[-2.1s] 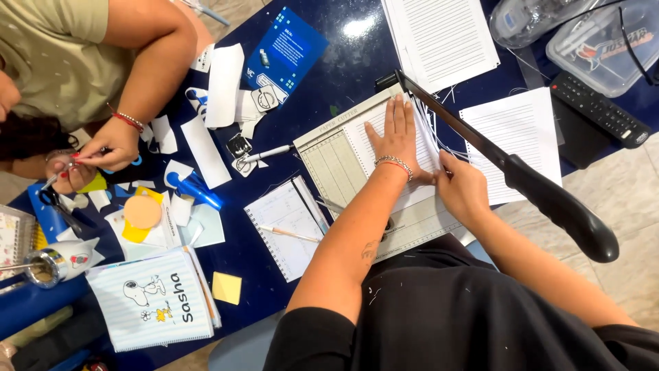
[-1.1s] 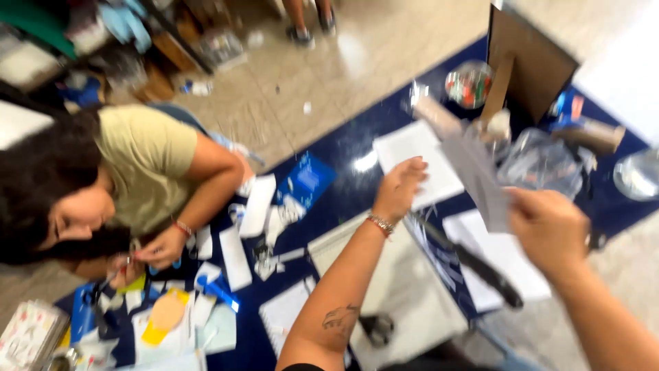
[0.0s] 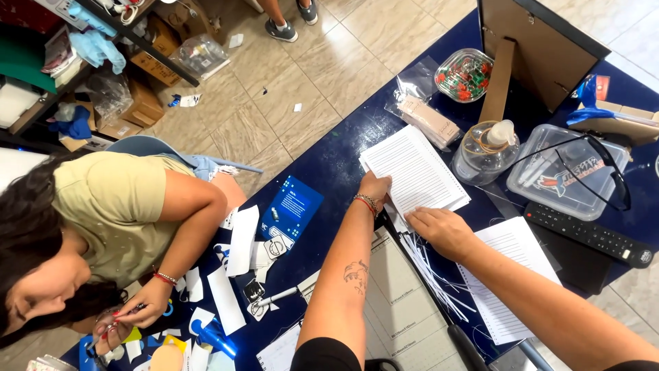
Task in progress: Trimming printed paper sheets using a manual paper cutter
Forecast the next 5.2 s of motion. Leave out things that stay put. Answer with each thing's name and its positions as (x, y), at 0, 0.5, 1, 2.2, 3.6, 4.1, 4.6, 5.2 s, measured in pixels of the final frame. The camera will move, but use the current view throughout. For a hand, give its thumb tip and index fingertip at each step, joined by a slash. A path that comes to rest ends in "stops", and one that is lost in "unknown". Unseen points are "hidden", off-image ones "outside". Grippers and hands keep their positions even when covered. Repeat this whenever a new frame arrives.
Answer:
thin batch of lined sheets: (507, 278) (507, 278) (507, 278) (577, 317) (510, 288) (482, 287) (454, 332) (411, 336)
cartoon car notebook cover with white back: hidden (407, 222) (492, 223) (588, 312) (588, 305) (547, 261) (514, 246) (514, 246)
left hand: (394, 175)/(383, 170) (380, 171)/(369, 169) (356, 283)/(370, 296) (529, 298)/(545, 302) (458, 263)/(457, 254) (436, 274)/(431, 272) (400, 319)/(395, 309) (363, 323)/(365, 318)
right hand: (416, 225)/(410, 216) (415, 219)/(415, 213) (551, 261)/(567, 248) (645, 349)/(651, 347) (583, 328)/(560, 309) (579, 302)/(584, 297) (476, 349)/(486, 332) (443, 352)/(445, 346)

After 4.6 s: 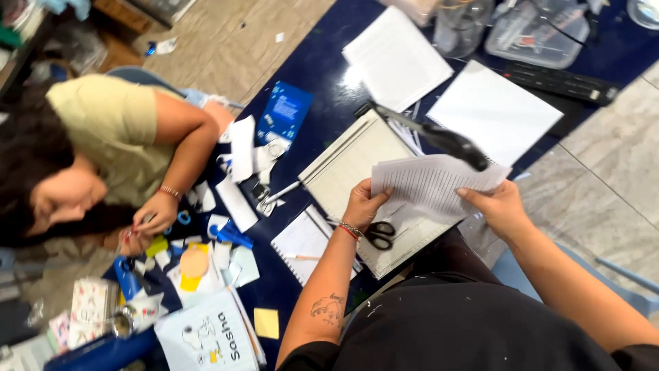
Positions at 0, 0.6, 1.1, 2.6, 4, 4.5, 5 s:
thin batch of lined sheets: (438, 188) (399, 193) (394, 200) (405, 189) (389, 198) (401, 178) (386, 171)
left hand: (392, 191)/(386, 184) (358, 195)/(359, 190) (363, 196)/(362, 195) (372, 187)/(369, 185) (377, 227)/(377, 221) (381, 198)/(379, 192) (397, 174)/(381, 147)
right hand: (456, 194)/(465, 179) (427, 199)/(428, 191) (413, 208)/(414, 199) (438, 193)/(438, 187) (407, 233)/(411, 222) (445, 190)/(453, 185) (433, 183)/(440, 177)

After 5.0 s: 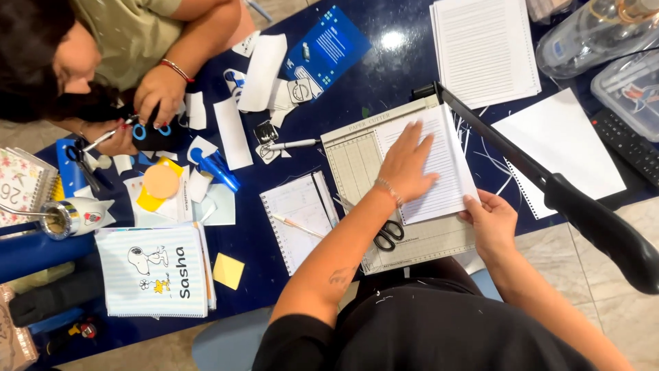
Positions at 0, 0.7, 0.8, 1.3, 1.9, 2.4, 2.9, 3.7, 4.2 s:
left hand: (438, 174)/(431, 137) (446, 196)/(442, 124) (444, 196)/(441, 124) (440, 197)/(440, 124) (437, 195)/(440, 122) (438, 196)/(439, 120) (436, 196)/(439, 119) (435, 196)/(439, 119) (445, 194)/(438, 119)
right hand: (465, 196)/(472, 192) (463, 195)/(472, 191) (463, 195)/(471, 191) (462, 196)/(469, 192) (466, 216)/(480, 201) (475, 201)/(473, 201) (472, 199)/(471, 203) (474, 202)/(472, 199) (573, 260)/(618, 207)

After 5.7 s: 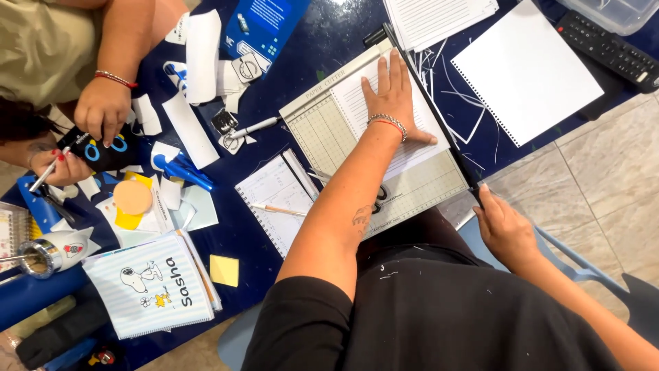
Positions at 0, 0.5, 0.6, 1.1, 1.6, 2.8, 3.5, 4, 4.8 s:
paper cutter blade arm with black handle: (445, 134) (443, 134) (452, 145) outside outside outside outside outside (444, 132)
thin batch of lined sheets: (389, 116) (387, 117) (388, 122) (386, 120) (385, 121) (322, 162) (313, 184) (302, 195) (358, 142)
left hand: (437, 148)/(402, 64) (434, 149)/(401, 66) (434, 149)/(400, 66) (431, 149)/(398, 65) (428, 139)/(398, 69) (305, 169)/(299, 164) (294, 188)/(291, 184) (285, 204)/(277, 193) (335, 155)/(335, 146)
right hand: (478, 212)/(485, 190) (481, 222)/(489, 190) (494, 227)/(500, 193) outside (428, 130)/(433, 104) (454, 55)/(465, 38) (458, 38)/(477, 10) (471, 42)/outside (474, 231)/(480, 204)

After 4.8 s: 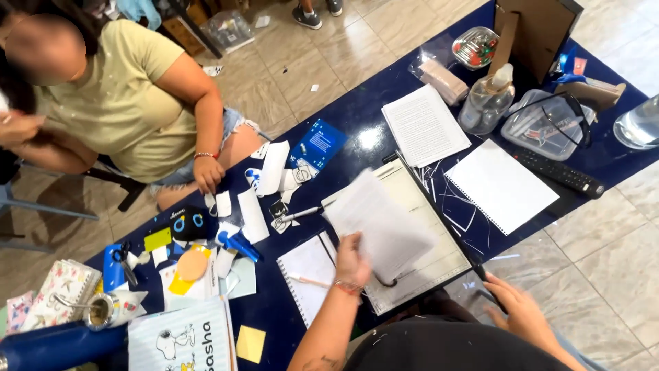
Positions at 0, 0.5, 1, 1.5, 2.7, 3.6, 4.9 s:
thin batch of lined sheets: (378, 225) (453, 136) (425, 123) (417, 130) hidden hidden hidden
thick stack of lined sheets: (424, 127) (424, 127) (424, 127) (417, 129) (405, 73) (387, 213) (383, 263)
cartoon car notebook cover with white back: (501, 187) (501, 187) (501, 187) (501, 187) (501, 187) (501, 187) (504, 172)
left hand: (360, 234)/(361, 228) (422, 136)/(431, 130) (394, 117)/(389, 126) (409, 141)/(389, 136) (396, 110)/(394, 102) (380, 232)/(370, 221) (367, 262)/(350, 260)
right hand: (484, 310)/(484, 283) (464, 157)/(508, 132) (431, 143)/(427, 140) (421, 126)/(443, 109) (423, 86)/(427, 74) (399, 228)/(411, 197) (546, 219)/(540, 207)

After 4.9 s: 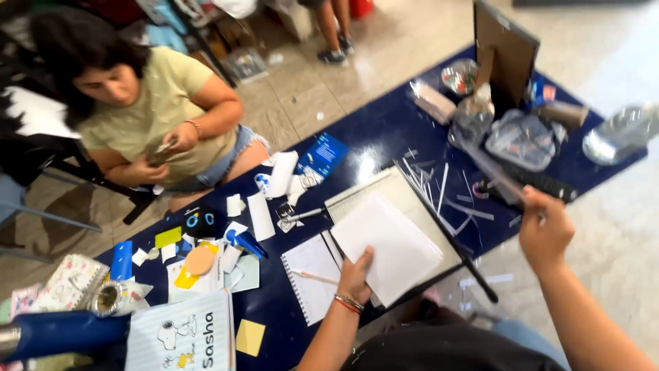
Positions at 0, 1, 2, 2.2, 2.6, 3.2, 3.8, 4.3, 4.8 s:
thick stack of lined sheets: (386, 247) (376, 264) outside (360, 341) (393, 207) (389, 203) (391, 207) (392, 211) (392, 213)
cartoon car notebook cover with white back: (492, 170) (379, 255) (347, 364) (367, 328) (398, 211) (393, 215) (395, 220) (395, 223) (394, 225)
left hand: (372, 248)/(355, 253) (375, 258)/(371, 258) outside (332, 337)/(327, 325) (363, 232)/(360, 219) (365, 232)/(359, 214) (369, 229)/(364, 222) stops
right hand: (529, 208)/(524, 197) (386, 234)/(377, 233) (365, 349)/(362, 336) (391, 326)/(389, 313) (421, 211)/(424, 205) (410, 213)/(417, 182) (417, 190)/(419, 189) (407, 212)/(417, 192) (410, 215)/(416, 199)

